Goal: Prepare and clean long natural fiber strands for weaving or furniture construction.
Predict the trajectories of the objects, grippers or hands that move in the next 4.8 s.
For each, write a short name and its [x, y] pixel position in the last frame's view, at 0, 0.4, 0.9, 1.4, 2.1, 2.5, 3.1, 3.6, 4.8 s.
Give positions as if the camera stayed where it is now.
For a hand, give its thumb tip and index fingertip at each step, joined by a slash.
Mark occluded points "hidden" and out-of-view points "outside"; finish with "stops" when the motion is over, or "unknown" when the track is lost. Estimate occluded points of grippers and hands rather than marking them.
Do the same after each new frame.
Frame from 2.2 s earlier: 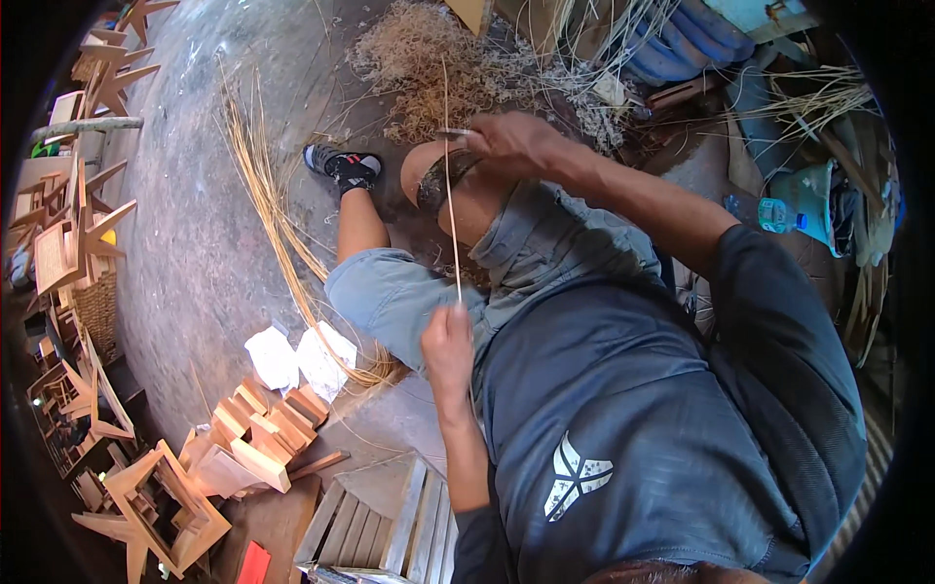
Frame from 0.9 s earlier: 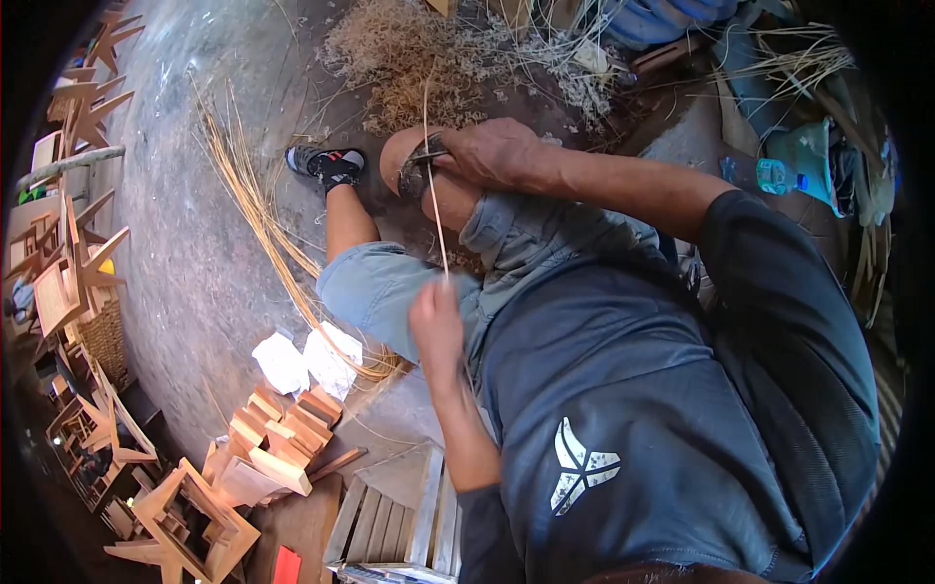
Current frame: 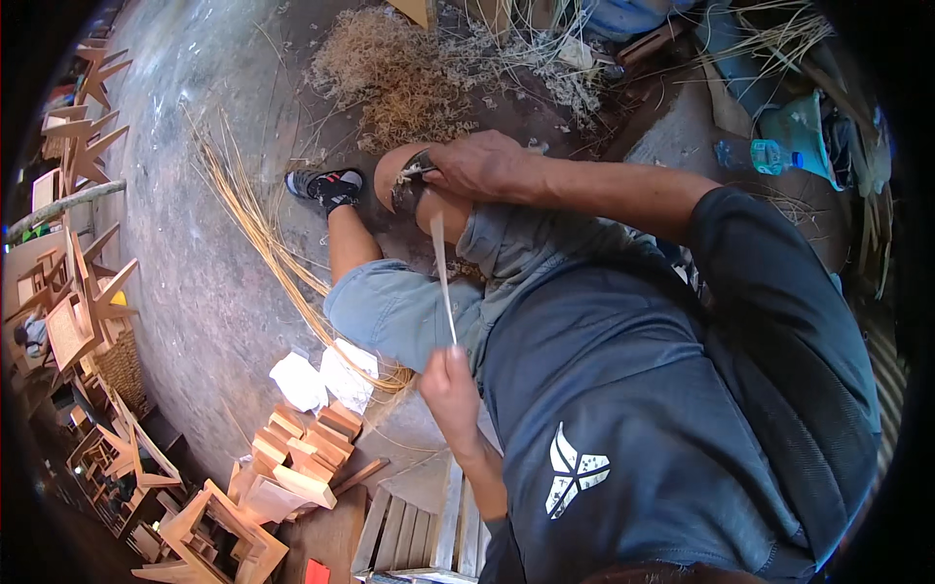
long thin rattan strand: [446, 292] [407, 178] [402, 334] [411, 262] [440, 314] [401, 277] [406, 304] [411, 283] [344, 343]
knife with wooden handle: [428, 171] [418, 171] [418, 226] [419, 293] [441, 164] [429, 330] [403, 204] [440, 313] [374, 148]
left hand: [446, 337]/[453, 357] [413, 206]/[429, 229] [427, 388]/[438, 391] [416, 315]/[427, 313] [441, 366]/[447, 364] [418, 347]/[427, 346] [420, 354]/[429, 352] [425, 347]/[434, 344] [346, 393]/[350, 388]
right hand: [431, 175]/[446, 163] [424, 178]/[438, 167] [427, 173]/[431, 156] [420, 314]/[421, 299] [424, 176]/[435, 180] [417, 350]/[421, 335] [390, 237]/[396, 225] [412, 330]/[418, 324] [346, 172]/[353, 174]

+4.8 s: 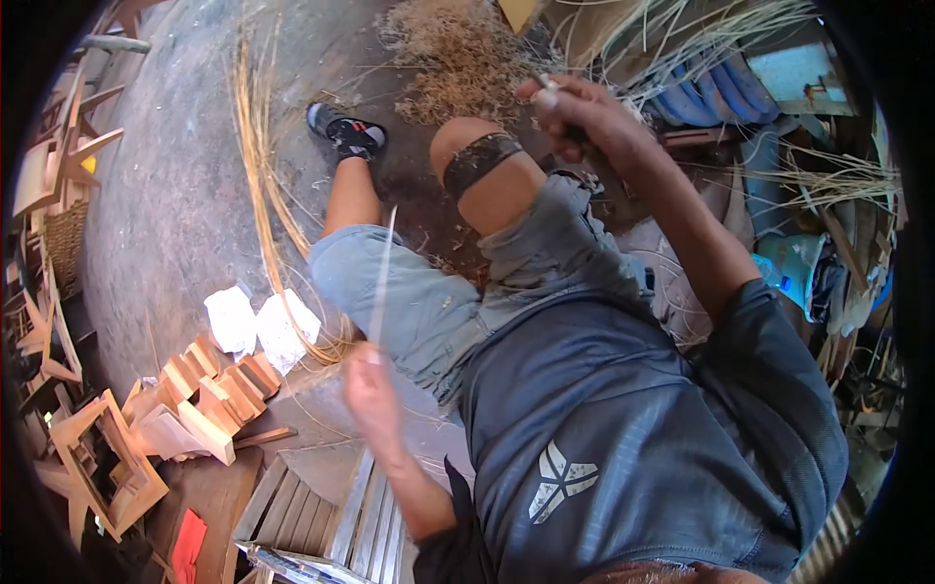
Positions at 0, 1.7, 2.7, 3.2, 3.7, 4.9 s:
long thin rattan strand: [381, 292] [96, 120] [497, 259] [500, 274] [515, 205] [508, 182]
knife with wooden handle: [562, 109] hidden [587, 106] [519, 179] [553, 145] [528, 168]
left hand: [365, 351]/[366, 347] [393, 466]/[402, 463] [518, 193]/[519, 224] [494, 358]/[487, 368] [518, 239]/[497, 255] [507, 200]/[511, 231]

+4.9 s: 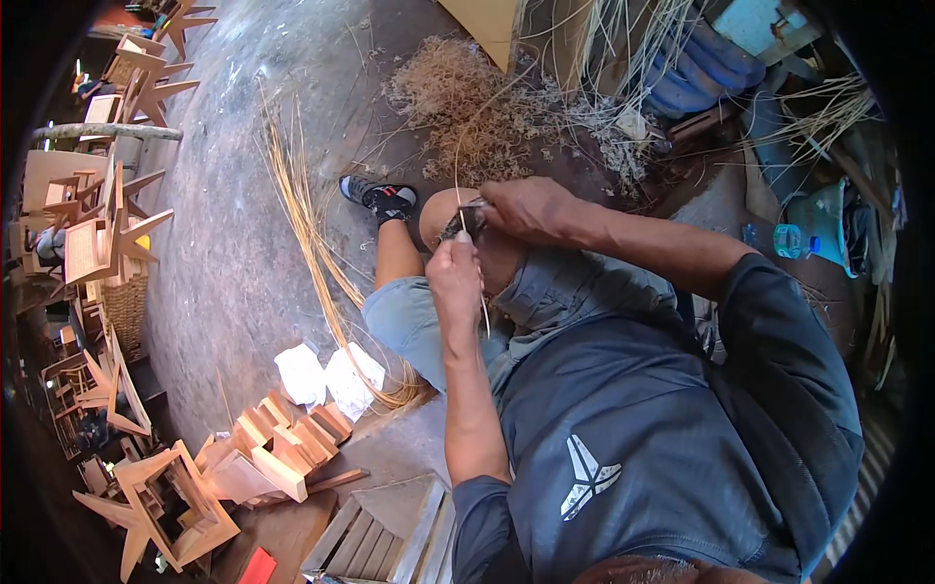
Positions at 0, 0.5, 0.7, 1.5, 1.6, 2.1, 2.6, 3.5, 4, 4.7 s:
long thin rattan strand: [462, 219] [469, 284] [473, 319] [467, 294] [468, 307] [471, 315] [464, 255] [471, 274] [471, 311] [466, 250]
knife with wooden handle: [478, 204] [467, 218] [458, 223] [466, 212] [463, 211] [465, 218] [468, 196] [481, 172] [464, 219] [468, 220]
left hand: [463, 232]/[473, 254] [483, 394]/[487, 409] [501, 475]/[505, 482] [465, 376]/[470, 396] [470, 424]/[476, 443] [450, 252]/[460, 271] [463, 260]/[466, 273] [470, 287]/[477, 309] [474, 388]/[481, 407] [467, 258]/[467, 274]
right hand: [484, 212]/[498, 204] [480, 227]/[488, 212] [471, 232]/[478, 218] [480, 217]/[485, 204] [482, 214]/[483, 205] [468, 218]/[488, 210] [477, 204]/[490, 191] [487, 177]/[502, 173] [471, 223]/[485, 210] [474, 226]/[486, 213]

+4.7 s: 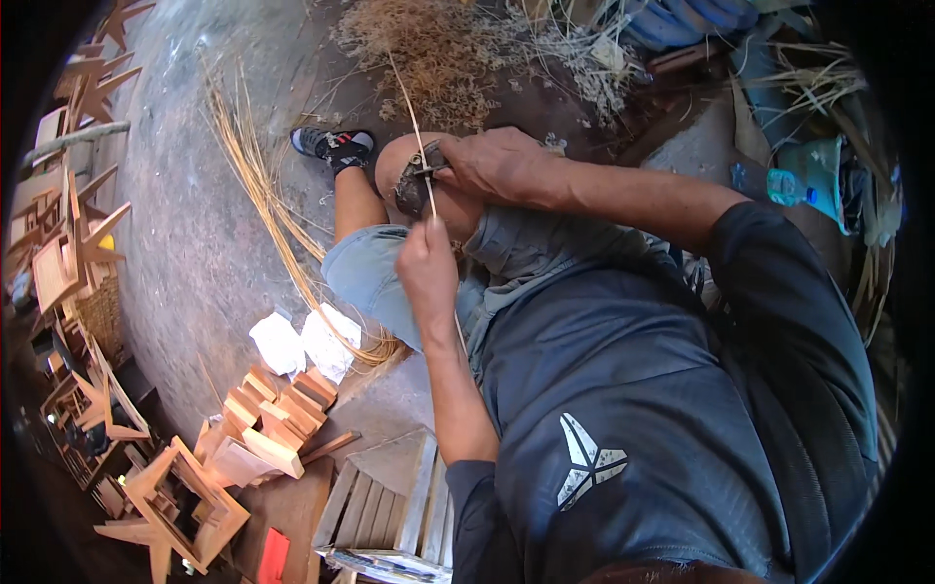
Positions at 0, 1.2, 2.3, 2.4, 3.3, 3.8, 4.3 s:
long thin rattan strand: [432, 207] [430, 210] [427, 189] [438, 227] [444, 252] [431, 198] [445, 319]
knife with wooden handle: [434, 169] [433, 141] [433, 173] [436, 161] [450, 155] [434, 177] [421, 169]
left hand: [434, 218]/[436, 237] [430, 222]/[445, 247] [426, 200]/[426, 217] [440, 252]/[438, 274] [446, 282]/[455, 288] [428, 208]/[434, 213] [446, 417]/[442, 410]
right hand: [442, 176]/[456, 158] [439, 147]/[452, 125] [440, 182]/[456, 161] [442, 168]/[460, 148] [461, 161]/[478, 142] [441, 180]/[451, 156] [425, 174]/[441, 154]

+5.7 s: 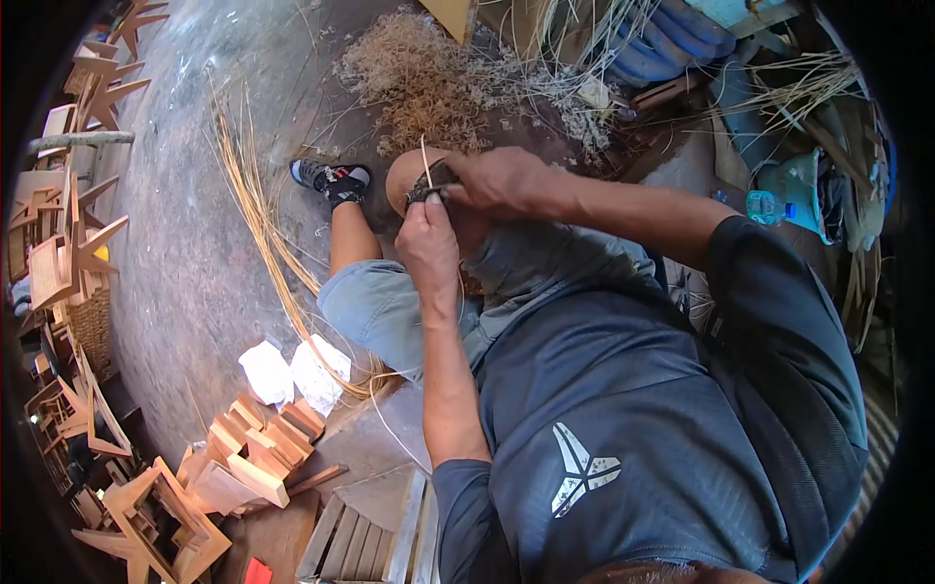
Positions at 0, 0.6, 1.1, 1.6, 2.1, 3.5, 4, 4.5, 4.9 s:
long thin rattan strand: [460, 299] [441, 272] [433, 215] [436, 207] [433, 245] [456, 278] [473, 241] [466, 260] [462, 286]
knife with wooden handle: [443, 187] [439, 186] [436, 175] [437, 166] [453, 105] [446, 156] [471, 142] [464, 170] [459, 142]
left hand: [431, 192]/[433, 214] [423, 294]/[424, 303] [432, 222]/[444, 242] [438, 219]/[440, 235] [431, 258]/[444, 281] [460, 343]/[462, 355] [431, 249]/[478, 230] [456, 180]/[457, 202] [468, 403]/[477, 418]
right hand: [451, 184]/[465, 170] [448, 197]/[460, 175] [446, 179]/[461, 163] [446, 174]/[461, 156] [455, 116]/[465, 109] [448, 159]/[470, 149] [477, 149]/[490, 135] [473, 174]/[483, 156] [470, 147]/[480, 135]

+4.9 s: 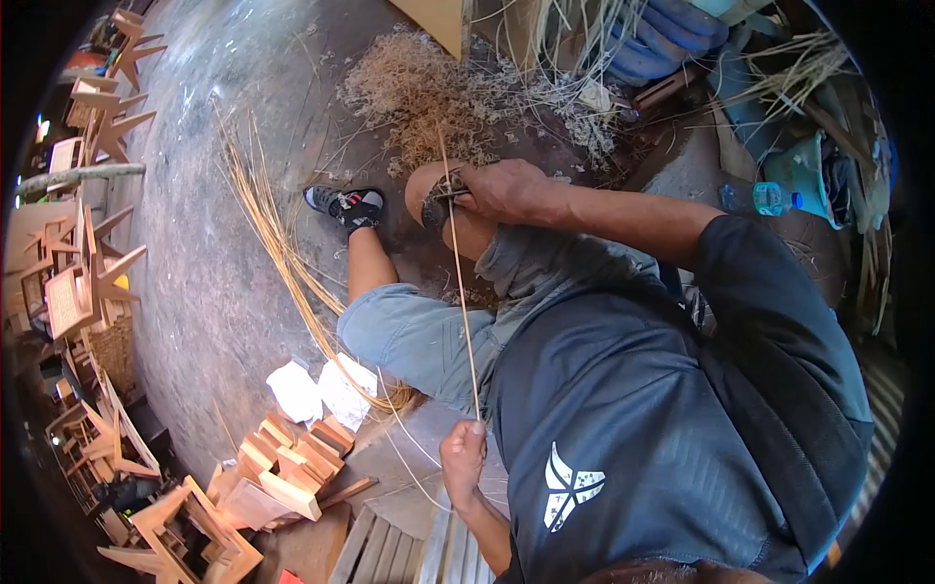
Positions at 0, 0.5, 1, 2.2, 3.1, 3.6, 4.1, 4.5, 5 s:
long thin rattan strand: [466, 321] [467, 314] [478, 350] [464, 409] [391, 327] [446, 290] [445, 287] stops
knife with wooden handle: [454, 193] [454, 215] [471, 189] [497, 390] [435, 382] [504, 319] [509, 315] [502, 318] [496, 323]
left hand: [475, 423]/[484, 437] [446, 236]/[450, 252] [484, 418]/[490, 423] [463, 424]/[470, 418] [398, 376]/[407, 368] [451, 351]/[460, 351] [454, 344]/[463, 344] [449, 339]/[459, 341] [444, 334]/[452, 331]
right hand: [464, 198]/[473, 184] [457, 217]/[473, 203] [477, 199]/[483, 187] [458, 387]/[461, 385] [394, 377]/[402, 373] [455, 329]/[461, 327] [455, 327]/[456, 317] [453, 329]/[457, 324] [446, 334]/[452, 330]

